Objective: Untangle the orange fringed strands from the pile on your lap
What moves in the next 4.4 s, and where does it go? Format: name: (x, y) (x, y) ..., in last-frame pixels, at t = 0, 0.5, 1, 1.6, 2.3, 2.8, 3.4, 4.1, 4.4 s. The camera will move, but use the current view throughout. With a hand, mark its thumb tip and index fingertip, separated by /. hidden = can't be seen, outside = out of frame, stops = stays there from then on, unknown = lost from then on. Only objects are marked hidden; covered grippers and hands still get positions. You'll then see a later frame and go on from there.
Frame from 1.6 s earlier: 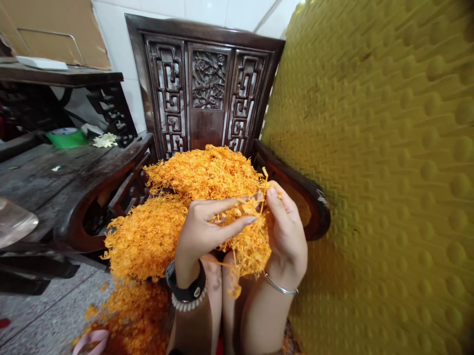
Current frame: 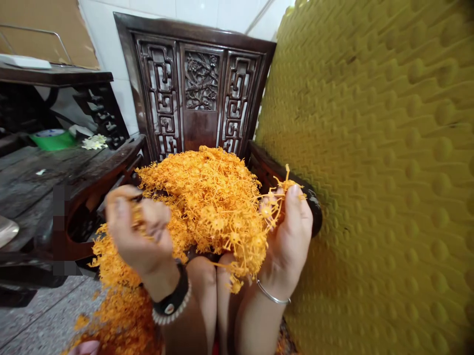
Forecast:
orange fringed strand bunch: (243, 227) (240, 236) (245, 263) (233, 229) (262, 243) (294, 255) (239, 261) (237, 268) (228, 275)
left hand: (130, 202)/(145, 198) (248, 224)/(221, 216) (241, 216)/(235, 237) (147, 188)/(160, 213) (149, 188)/(158, 218) (58, 230)/(92, 252) (252, 229)/(230, 236) (239, 218)/(229, 240) (221, 214)/(215, 241)
right hand: (291, 187)/(279, 197) (263, 191)/(256, 206) (271, 191)/(264, 215) (295, 176)/(282, 201) (387, 231)/(373, 258) (378, 219)/(356, 239) (224, 238)/(242, 246) (228, 241)/(252, 245) (255, 238)/(265, 244)

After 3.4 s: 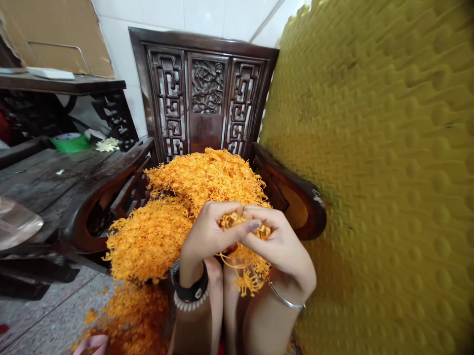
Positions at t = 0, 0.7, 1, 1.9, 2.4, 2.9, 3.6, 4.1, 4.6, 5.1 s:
orange fringed strand bunch: (246, 251) (245, 257) (237, 262) (248, 218) (240, 211) (244, 204) (234, 172) (278, 210) (359, 279) (280, 227)
left hand: (257, 223)/(237, 230) (246, 212)/(237, 233) (230, 208)/(224, 234) (99, 224)/(119, 225) (179, 215)/(180, 242) (263, 205)/(253, 202) (245, 186)/(243, 192) (290, 218)/(282, 233) (140, 191)/(148, 207) (147, 224)/(149, 215)
right hand: (232, 231)/(249, 238) (236, 233)/(258, 238) (261, 229)/(270, 236) (273, 177)/(267, 189) (275, 187)/(252, 184) (285, 187)/(249, 194) (272, 182)/(257, 179) (317, 194)/(314, 212) (388, 219)/(407, 239) (355, 187)/(333, 209)

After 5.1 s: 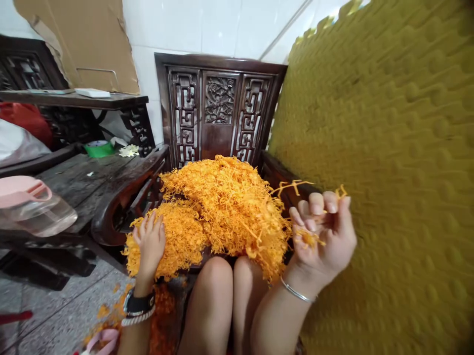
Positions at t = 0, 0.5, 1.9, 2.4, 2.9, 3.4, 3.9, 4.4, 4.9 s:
orange fringed strand bunch: (285, 227) (286, 234) (299, 266) (290, 251) (296, 247) (278, 231) (264, 234) (270, 250) (291, 263)
left hand: (161, 223)/(163, 216) (227, 232)/(231, 235) (253, 192)/(246, 218) (236, 196)/(245, 204) (228, 196)/(231, 201) (294, 240)/(281, 214) (266, 210)/(260, 215) (256, 206)/(254, 215) (265, 204)/(265, 217)
right hand: (353, 192)/(333, 211) (341, 199)/(330, 208) (308, 215)/(310, 245) (327, 212)/(318, 239) (368, 217)/(341, 242) (314, 202)/(286, 190) (268, 206)/(262, 211) (261, 229)/(275, 243) (282, 242)/(287, 244)

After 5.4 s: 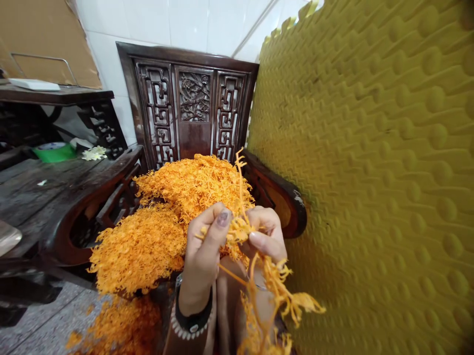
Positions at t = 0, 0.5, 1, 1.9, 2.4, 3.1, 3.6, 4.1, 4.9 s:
orange fringed strand bunch: (259, 266) (263, 266) (290, 251) (318, 238) (295, 221) (279, 227) (218, 217) (268, 198) (259, 178)
left hand: (219, 210)/(221, 234) (225, 211)/(214, 240) (203, 185)/(201, 223) (186, 196)/(192, 204) (237, 196)/(242, 208) (245, 217)/(246, 199) unknown
right hand: (251, 231)/(255, 241) (240, 229)/(247, 236) (257, 210)/(261, 228) (329, 200)/(314, 218) (276, 185)/(272, 199) (253, 189)/(237, 181) (224, 211)/(227, 201) unknown

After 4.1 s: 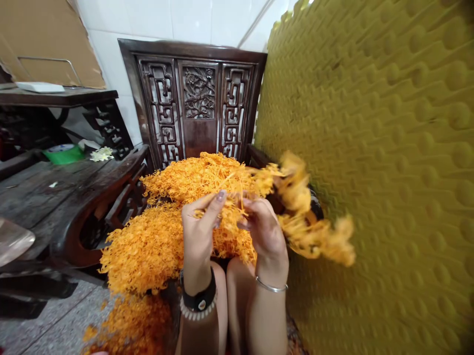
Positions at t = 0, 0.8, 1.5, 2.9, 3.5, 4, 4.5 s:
orange fringed strand bunch: (285, 202) (275, 180) (272, 188) (264, 255) (285, 272) (286, 277) (292, 274)
left hand: (224, 198)/(225, 207) (150, 189)/(161, 201) (155, 194)/(167, 213) (226, 196)/(236, 224) (195, 203)/(207, 246) (252, 216)/(250, 244) unknown

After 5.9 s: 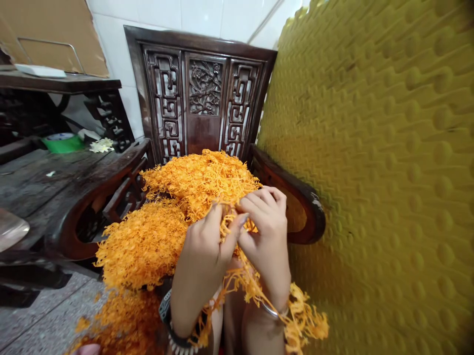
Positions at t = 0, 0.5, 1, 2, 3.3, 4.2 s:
orange fringed strand bunch: (256, 281) (273, 277) (301, 268) (285, 268) (255, 227) (286, 220)
left hand: (238, 227)/(240, 216) (214, 229)/(220, 271) (120, 209)/(128, 209) (154, 224)/(120, 203) unknown
right hand: (238, 213)/(241, 223) (298, 194)/(278, 209) (319, 183)/(300, 198) (286, 184)/(271, 193) (282, 240)/(285, 203) (281, 220)/(262, 196)

